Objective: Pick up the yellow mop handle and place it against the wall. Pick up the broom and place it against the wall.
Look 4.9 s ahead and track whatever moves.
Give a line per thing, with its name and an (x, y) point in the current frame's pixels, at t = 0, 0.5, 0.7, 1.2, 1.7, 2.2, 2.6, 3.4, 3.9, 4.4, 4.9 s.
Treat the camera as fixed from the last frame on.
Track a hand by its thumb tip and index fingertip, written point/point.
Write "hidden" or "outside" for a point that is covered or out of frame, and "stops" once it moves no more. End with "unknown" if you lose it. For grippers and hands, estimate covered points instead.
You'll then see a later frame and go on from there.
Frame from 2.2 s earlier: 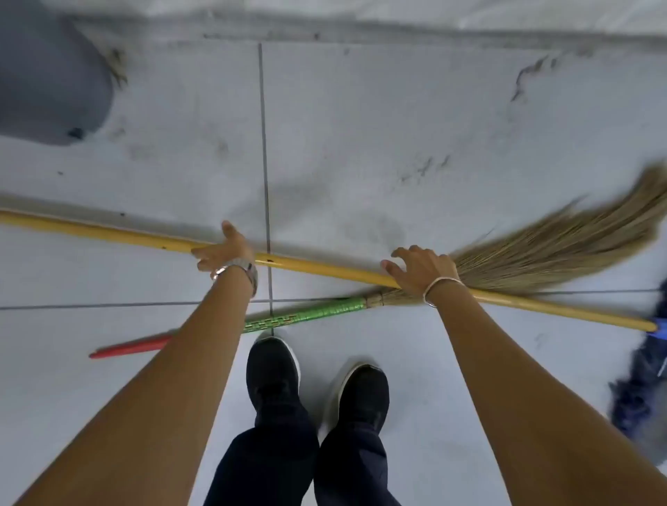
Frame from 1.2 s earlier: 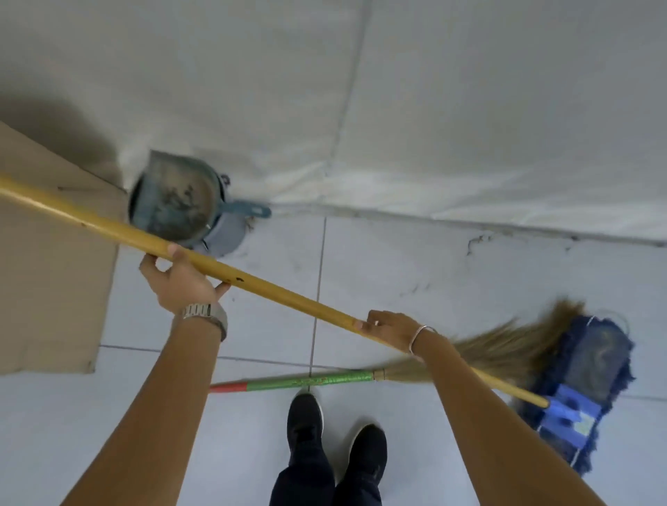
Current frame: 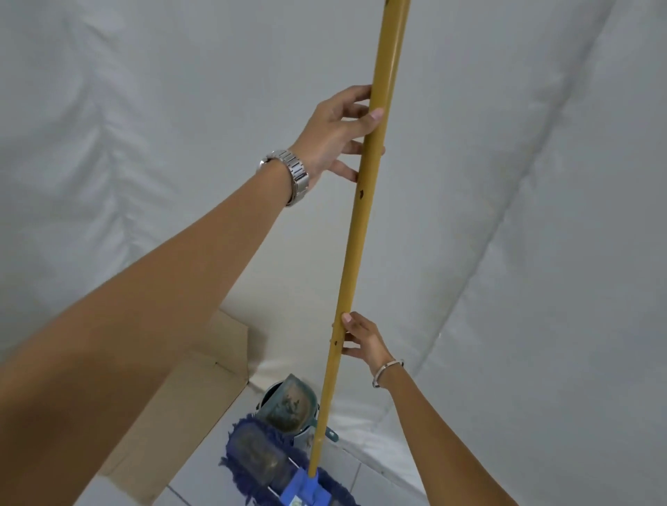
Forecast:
blue flat mop with yellow handle: (346, 296) (213, 274) (191, 263) (170, 241) (183, 246) (205, 256) (207, 259) (206, 265) stops
left hand: (382, 112)/(381, 94) (173, 123)/(182, 105) (151, 127)/(159, 110) (139, 141)/(146, 130) (156, 166)/(163, 158) (186, 184)/(189, 179) (190, 185)/(189, 180) (173, 209)/(172, 199) (148, 218)/(146, 206) (186, 228)/(196, 213) (267, 325)/(274, 305)
right hand: (340, 316)/(337, 330) (211, 297)/(206, 298) (187, 284)/(180, 283) (161, 253)/(156, 250) (172, 250)/(168, 247) (193, 254)/(192, 255) (196, 254)/(198, 255) (201, 259)/(206, 261) (196, 249)/(206, 246) (204, 243)/(224, 236) (305, 357)/(324, 345)

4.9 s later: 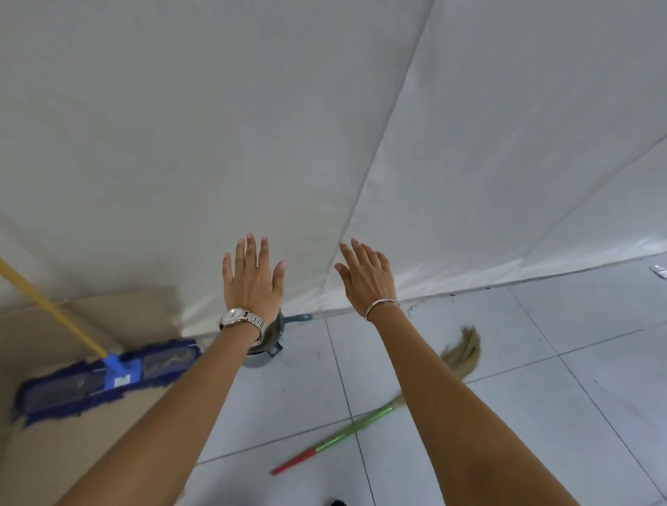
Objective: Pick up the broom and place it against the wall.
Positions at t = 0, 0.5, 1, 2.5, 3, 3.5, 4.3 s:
grass broom with red and green handle: (396, 404) (396, 404) (396, 404) (355, 329) (427, 351) hidden hidden
left hand: (278, 260)/(260, 235) (331, 331)/(312, 318) (326, 406)/(305, 401) (289, 275)/(280, 272) (331, 118)/(319, 82) unknown
right hand: (341, 264)/(345, 242) (380, 334)/(379, 319) (358, 402)/(357, 391) (317, 330)/(320, 332) (313, 296)/(312, 275) (162, 332)/(162, 302) outside

